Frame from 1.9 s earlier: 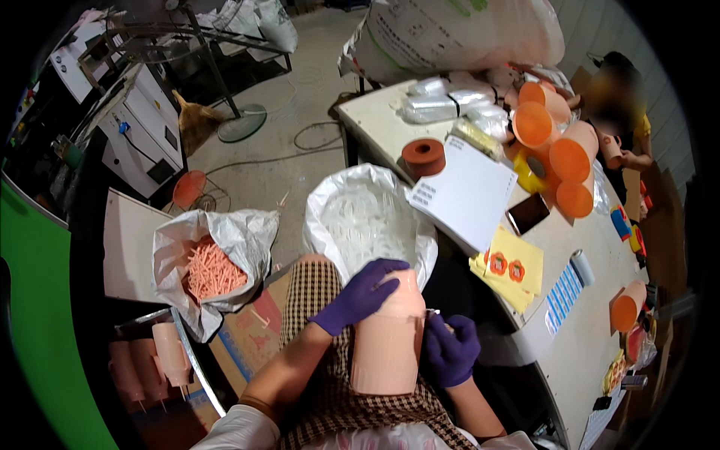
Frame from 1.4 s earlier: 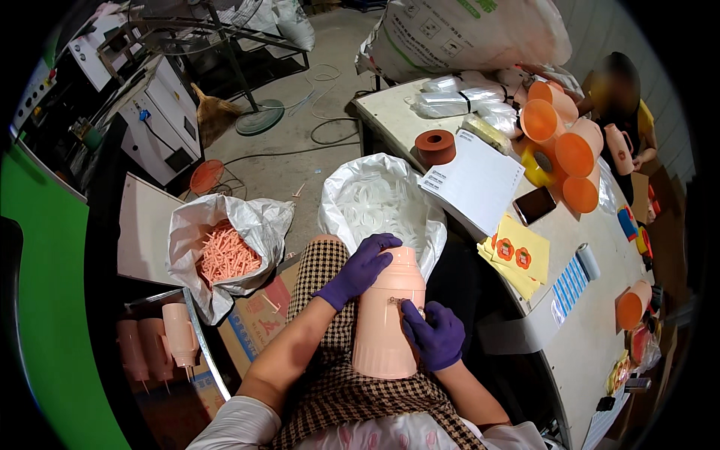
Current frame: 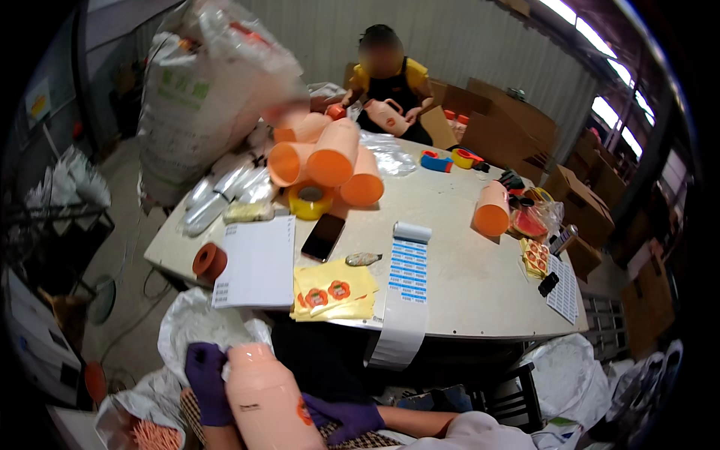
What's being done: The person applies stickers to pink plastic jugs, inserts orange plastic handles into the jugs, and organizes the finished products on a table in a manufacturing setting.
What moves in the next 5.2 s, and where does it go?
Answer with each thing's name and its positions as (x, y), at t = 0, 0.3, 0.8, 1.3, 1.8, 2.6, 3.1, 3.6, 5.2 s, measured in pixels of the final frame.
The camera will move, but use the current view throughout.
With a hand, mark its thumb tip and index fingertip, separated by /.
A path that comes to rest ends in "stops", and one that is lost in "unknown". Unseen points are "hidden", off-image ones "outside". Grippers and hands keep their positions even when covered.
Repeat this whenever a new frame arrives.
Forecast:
pink plastic jug: (268, 399) (262, 368) (410, 162) hidden hidden (433, 167) stops
small black-print label: (250, 407) (241, 375) hidden hidden hidden hidden hidden hidden hidden
left hand: (219, 352)/(215, 353) (214, 357)/(204, 353) (216, 375)/(209, 371) outside outside outside outside outside/(168, 448) outside/(173, 431)
right hand: (325, 442)/(300, 395) (296, 435)/(286, 382) (413, 240)/(427, 222) (282, 366)/(267, 349) (274, 401)/(249, 404) outside outside (221, 370)/(225, 367) outside

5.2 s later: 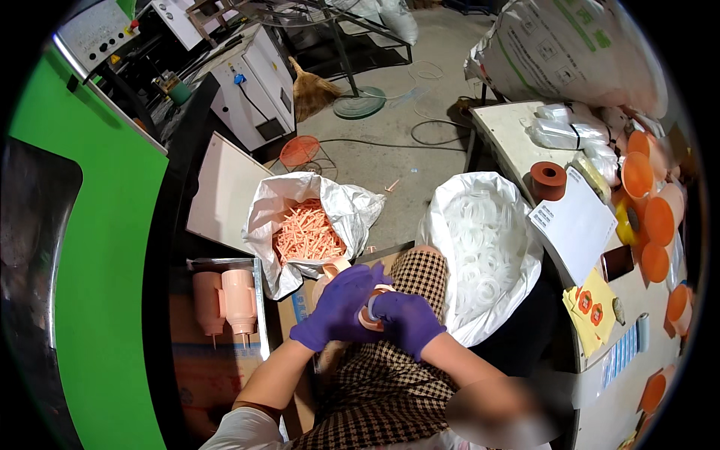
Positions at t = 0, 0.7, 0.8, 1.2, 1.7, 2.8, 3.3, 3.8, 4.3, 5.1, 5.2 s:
pink plastic jug: (343, 295) (386, 275) (412, 268) (457, 310) (463, 313) (468, 332) (462, 339) (479, 343) stops
left hand: (385, 326)/(386, 265) (415, 342)/(428, 312) (422, 360)/(433, 346) (437, 384)/(457, 403) (454, 390)/(476, 399) (412, 362)/(433, 359) (476, 279)/(493, 272) (591, 296)/(615, 282) (584, 293)/(597, 272) (584, 292)/(592, 277) (583, 292)/(590, 278)
right hand: (378, 321)/(369, 312) (420, 347)/(413, 330) (523, 355)/(533, 339) (594, 376)/(598, 376) (593, 374)/(598, 372) (540, 291)/(530, 276) (594, 309)/(604, 298) (590, 305)/(594, 301) (596, 320)/(612, 309) (590, 318)/(599, 312) (590, 317)/(599, 312)

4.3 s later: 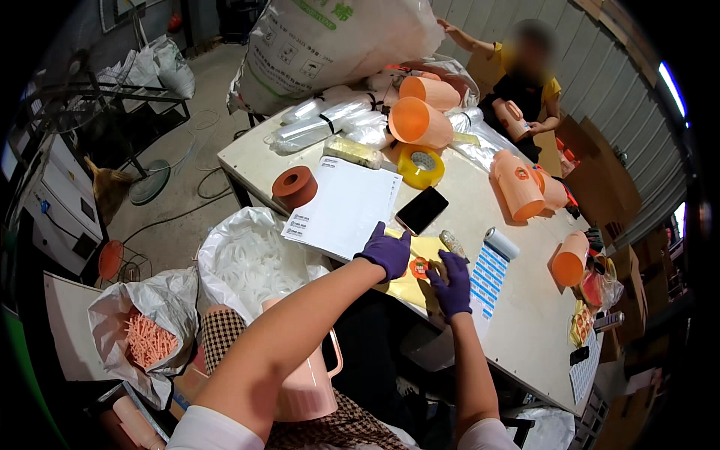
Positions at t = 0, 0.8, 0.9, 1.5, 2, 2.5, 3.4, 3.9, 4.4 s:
pink plastic jug: (302, 371) (302, 371) (302, 371) (302, 371) (302, 371) (302, 371) (288, 363) (292, 361) (280, 372)
orange flower sticker: (420, 268) (420, 268) (420, 268) (420, 268) (420, 268) (419, 271) (287, 366) (285, 368) (303, 388)
left hand: (397, 260)/(404, 232) (396, 260)/(401, 239) (394, 260)/(399, 242) (394, 262)/(401, 249) (395, 262)/(400, 251) (397, 260)/(400, 259) (251, 330)/(251, 291) (256, 316)/(251, 290) (252, 313)/(245, 322)
right hand: (429, 273)/(441, 254) (424, 274)/(431, 263) (424, 273)/(431, 263) (427, 265)/(431, 262) (425, 273)/(429, 265) (427, 270)/(432, 268) (308, 355)/(309, 354) (303, 364)/(310, 357) (353, 410)/(343, 396)

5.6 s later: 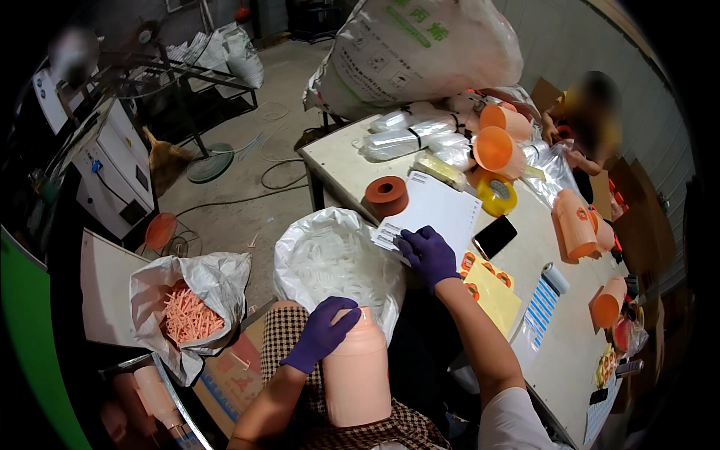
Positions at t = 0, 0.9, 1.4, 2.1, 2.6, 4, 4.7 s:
pink plastic jug: (356, 369) (370, 374) (364, 371) (362, 374) (408, 373) (550, 186) (550, 186)
pink plastic jug: (156, 394) (156, 394) (156, 394) (156, 394) (156, 394) (169, 435) (319, 357)
small knife with wrapped handle: hidden (436, 373) (404, 373) (408, 370) (516, 319) stops
small black-print label: hidden (404, 370) (376, 368) (377, 368) (437, 386) hidden hidden
left hand: (355, 316)/(353, 307) (370, 314)/(366, 317) (370, 320)/(367, 307) (364, 370)/(364, 313) (426, 363)/(435, 308) (225, 411)/(189, 405) (240, 341)/(255, 307)
right hand: (402, 244)/(403, 235) (423, 387)/(420, 370) (399, 380)/(387, 371) (416, 379)/(395, 364) (468, 345)/(466, 330) (313, 391)/(303, 349) (362, 358)/(353, 336)

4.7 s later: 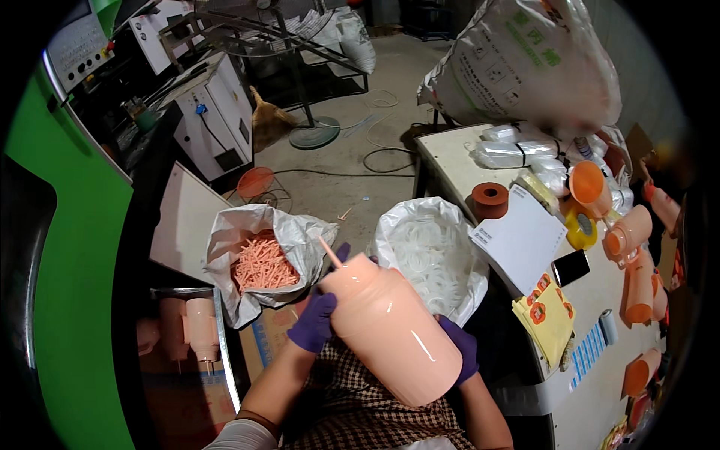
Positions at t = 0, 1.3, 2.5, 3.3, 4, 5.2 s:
pink plastic jug: (390, 330) (204, 242) (274, 316) (404, 315) (437, 335) (450, 346)
left hand: (328, 292)/(346, 267) (192, 258)/(126, 243) (342, 346)/(324, 305) (353, 384)/(364, 368) (379, 371)/(402, 383) (352, 340)/(358, 333)
right hand: (427, 342)/(427, 319) (453, 287)/(450, 283) (331, 342)/(322, 333) (509, 371)/(519, 358) (566, 371)/(572, 369) (451, 328)/(449, 319)

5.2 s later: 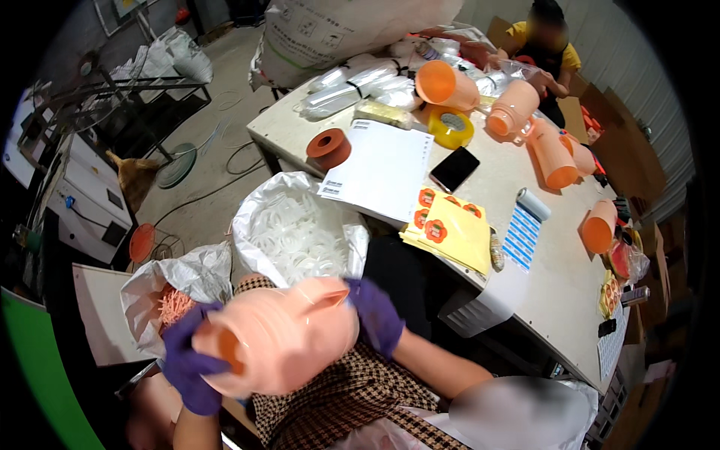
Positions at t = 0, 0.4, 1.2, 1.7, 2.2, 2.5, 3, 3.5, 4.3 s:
pink plastic jug: (281, 337) (318, 324) (330, 327) (330, 327) (336, 325) (330, 326) (334, 325) (324, 333) (299, 327)
orange flower sticker: (435, 231) (435, 231) (443, 223) (439, 233) (370, 313) (324, 336) (332, 333) (339, 346) (329, 328)
small blue sticker: (350, 299) (370, 345) hidden hidden hidden hidden hidden hidden hidden
left hand: (229, 359)/(230, 351) (264, 271)/(275, 272) (290, 279)/(303, 268) (293, 281)/(306, 267) (298, 277)/(310, 265) (299, 276)/(314, 264) (301, 277)/(315, 266) (298, 290)/(306, 261) (278, 293)/(274, 270)
right hand: (345, 292)/(342, 282) (432, 226)/(440, 214) (486, 206)/(461, 210) (443, 238)/(447, 231) (391, 301)/(386, 268) (345, 332)/(346, 279) (349, 318)/(370, 269) (379, 340)/(377, 314) (457, 228)/(458, 214)

